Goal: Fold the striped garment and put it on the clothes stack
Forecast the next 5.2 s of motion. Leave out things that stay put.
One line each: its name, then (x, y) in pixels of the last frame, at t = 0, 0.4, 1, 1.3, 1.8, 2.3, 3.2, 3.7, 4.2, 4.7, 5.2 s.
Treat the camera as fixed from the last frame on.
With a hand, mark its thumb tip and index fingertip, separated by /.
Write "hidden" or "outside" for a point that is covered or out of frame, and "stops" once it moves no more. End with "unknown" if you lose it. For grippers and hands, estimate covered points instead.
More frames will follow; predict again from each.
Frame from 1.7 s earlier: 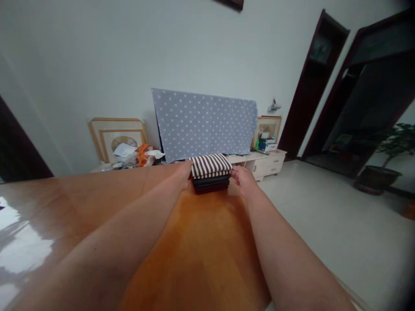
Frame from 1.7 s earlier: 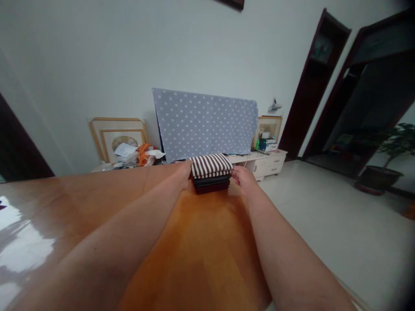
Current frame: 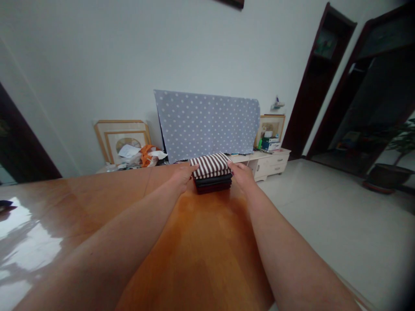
brown and white striped garment: (211, 165) (211, 164) outside outside outside outside hidden outside outside outside outside
left hand: (199, 166)/(197, 168) (197, 162)/(193, 158) outside/(28, 300) outside outside unknown

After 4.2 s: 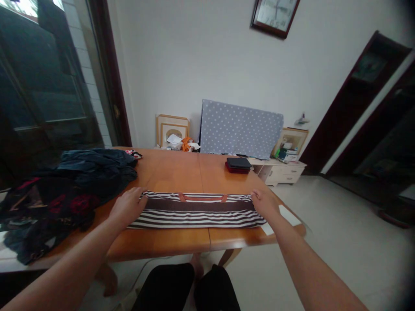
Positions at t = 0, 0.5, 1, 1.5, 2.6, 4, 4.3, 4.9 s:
right hand: (252, 196)/(251, 195) (247, 206)/(244, 198) (251, 208)/(248, 207) (251, 210)/(247, 205) (251, 197)/(251, 195) (251, 198)/(252, 199) stops

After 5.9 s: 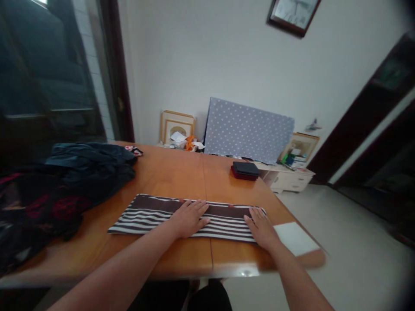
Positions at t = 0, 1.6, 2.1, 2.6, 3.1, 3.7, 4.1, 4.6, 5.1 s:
brown and white striped garment: (196, 219) (200, 219) (194, 219) (193, 218) (186, 217) (180, 219) (180, 218) (181, 218) (177, 221)
left hand: (209, 220)/(210, 208) (152, 210)/(153, 198) (165, 214)/(165, 202) (165, 215)/(162, 203) (164, 214)/(161, 204) (162, 215)/(160, 206) (162, 214)/(160, 206) (163, 214)/(161, 206) (159, 213)/(159, 206)

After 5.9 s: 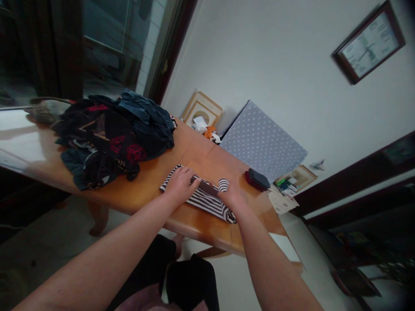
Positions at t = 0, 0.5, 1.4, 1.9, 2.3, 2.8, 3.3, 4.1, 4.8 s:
left hand: (200, 179)/(197, 178) (200, 180)/(198, 180) (218, 204)/(226, 199) (210, 202)/(222, 198) (218, 190)/(221, 184) (216, 186)/(214, 176) (219, 187)/(221, 179) (225, 202)/(226, 191) (193, 170)/(187, 166)
right hand: (220, 193)/(227, 186) (233, 191)/(230, 191) (226, 219)/(233, 204) (231, 220)/(229, 208) (231, 219)/(228, 207) (230, 220)/(228, 206) (231, 220)/(228, 208) (246, 205)/(243, 195) (226, 195)/(222, 185)

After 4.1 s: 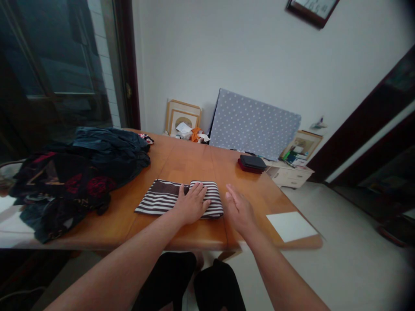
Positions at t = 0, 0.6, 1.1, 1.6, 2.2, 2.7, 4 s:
brown and white striped garment: (183, 199) (184, 201) (183, 200) (195, 194) (209, 203) (209, 200) (206, 196)
left hand: (209, 202)/(209, 190) (165, 182)/(160, 179) (161, 196)/(152, 196) (188, 176)/(184, 178) (221, 192)/(219, 193) (205, 178)/(203, 183) (219, 211)/(218, 190)
right hand: (228, 199)/(225, 188) (205, 195)/(202, 186) (192, 201)/(192, 191) (192, 201)/(192, 190) (228, 185)/(221, 189) (218, 192)/(219, 185) (217, 189)/(215, 181)

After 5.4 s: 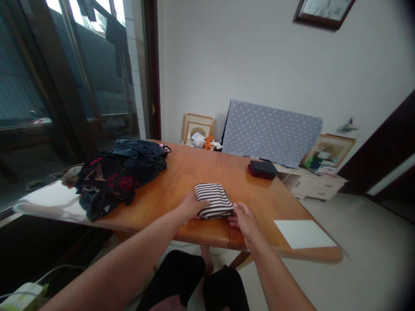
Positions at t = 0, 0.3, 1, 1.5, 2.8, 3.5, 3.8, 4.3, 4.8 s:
brown and white striped garment: (213, 201) (221, 204) (224, 204) (220, 204) (223, 218) (211, 228) (217, 231) (216, 235) (223, 244)
left hand: (210, 201)/(201, 196) (224, 223)/(221, 221) (226, 199)/(228, 196) (221, 192)/(217, 189) (227, 219)/(233, 210) (206, 223)/(209, 210) (213, 227)/(217, 215) (212, 229)/(221, 218) (218, 243)/(233, 230)

